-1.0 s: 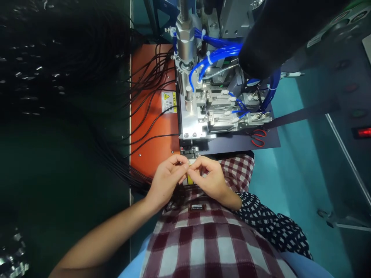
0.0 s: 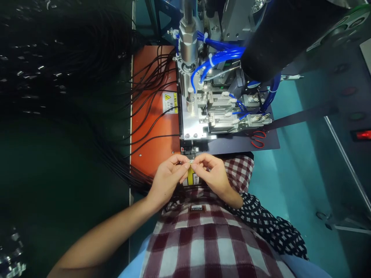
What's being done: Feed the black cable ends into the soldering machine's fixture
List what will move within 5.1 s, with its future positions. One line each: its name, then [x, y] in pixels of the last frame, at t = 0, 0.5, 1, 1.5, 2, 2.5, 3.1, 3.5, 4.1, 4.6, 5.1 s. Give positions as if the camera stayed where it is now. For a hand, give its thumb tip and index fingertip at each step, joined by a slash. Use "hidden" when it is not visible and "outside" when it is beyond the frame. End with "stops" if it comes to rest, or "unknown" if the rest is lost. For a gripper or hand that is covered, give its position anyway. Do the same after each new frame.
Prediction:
black cable: [191, 164] [191, 163] [193, 164] [194, 164] [194, 165] [192, 151] [195, 151] [195, 151] [194, 151] [191, 151] [189, 152]
left hand: [190, 163]/[189, 165] [191, 162]/[189, 164] [191, 164]/[190, 164] [194, 166]/[191, 166] [193, 165]/[191, 167] [183, 156]/[191, 152] [182, 157]/[192, 152] [182, 157]/[193, 152] [183, 157]/[192, 151] [182, 155]/[190, 151] [185, 154]/[186, 153]
right hand: [191, 165]/[194, 167] [193, 163]/[192, 165] [193, 162]/[196, 167] [193, 164]/[195, 169] [196, 163]/[199, 168] [200, 149]/[201, 152] stops

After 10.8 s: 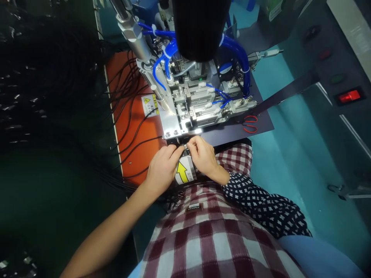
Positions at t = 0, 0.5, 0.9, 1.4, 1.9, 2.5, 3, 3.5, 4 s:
black cable: [184, 148] [185, 147] [143, 143] stops
black cable: hidden hidden hidden hidden hidden [144, 194] [166, 174] [189, 170] [187, 164]
left hand: [177, 156]/[183, 148] [177, 156]/[184, 147] [160, 176]/[163, 159] [161, 173]/[158, 156] [153, 152]/[153, 137] [136, 189]/[140, 194] [154, 182]/[155, 176] [185, 176]/[191, 175] [185, 167]/[189, 169]
right hand: [189, 143]/[190, 148] [187, 143]/[190, 149] [200, 145]/[202, 149] [205, 148]/[206, 151] [209, 148]/[210, 151] [216, 151]/[216, 154] [187, 171]/[187, 170] [193, 170]/[193, 169] [192, 161]/[192, 168]

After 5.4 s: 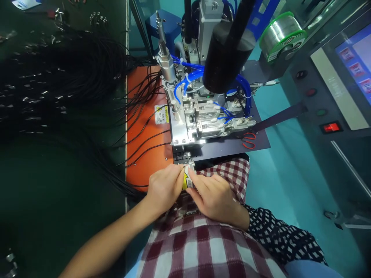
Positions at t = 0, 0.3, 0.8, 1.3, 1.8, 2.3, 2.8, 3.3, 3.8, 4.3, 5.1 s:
black cable: [185, 169] [187, 167] [187, 170] [187, 168] [188, 169] [189, 169] [191, 172] [191, 174] [188, 169] stops
left hand: [183, 171]/[183, 172] [184, 170]/[184, 172] [189, 171]/[188, 169] [186, 168]/[183, 172] [188, 170]/[186, 171] [189, 171]/[188, 171] [190, 174]/[191, 173] [193, 176]/[192, 177] [187, 170]/[185, 170] stops
right hand: [191, 190]/[186, 171] [194, 171]/[192, 174] [186, 173]/[188, 176] [189, 173]/[190, 172] [191, 171]/[192, 173] [196, 172]/[195, 171] [196, 173]/[196, 177] [194, 171]/[195, 176] [191, 171]/[192, 172] [189, 170]/[190, 175] [191, 167]/[189, 170]

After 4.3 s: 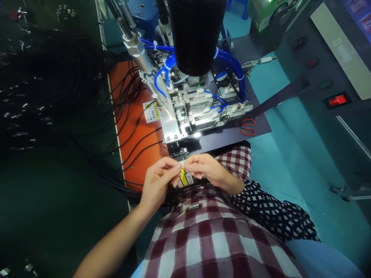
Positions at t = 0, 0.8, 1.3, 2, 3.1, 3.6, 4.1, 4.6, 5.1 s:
right hand: [185, 167]/[187, 171] [187, 163]/[186, 166] [186, 163]/[187, 167] [184, 163]/[185, 167] [182, 163]/[185, 164] [184, 163]/[188, 165] [188, 165]/[188, 170] [181, 163]/[183, 166] [180, 159]/[181, 161]

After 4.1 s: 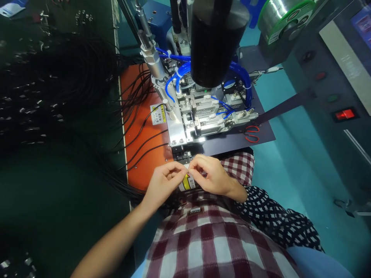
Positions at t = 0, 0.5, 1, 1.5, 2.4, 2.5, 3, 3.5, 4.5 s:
black cable: [187, 170] [183, 165] [183, 164] [183, 164] [184, 165] [185, 164] [188, 165] [184, 156] [186, 155]
left hand: [189, 171]/[187, 174] [183, 164]/[181, 167] [184, 163]/[181, 168] [183, 163]/[180, 167] [184, 164]/[182, 166] [184, 165]/[183, 167] [184, 168]/[185, 167] [175, 160]/[184, 156] [177, 161]/[186, 155]
right hand: [192, 170]/[191, 174] [185, 167]/[186, 170] [184, 163]/[185, 165] [184, 163]/[187, 166] [185, 163]/[188, 167] [186, 162]/[189, 167] [192, 162]/[193, 166] [192, 152]/[192, 155] [192, 152]/[193, 155]

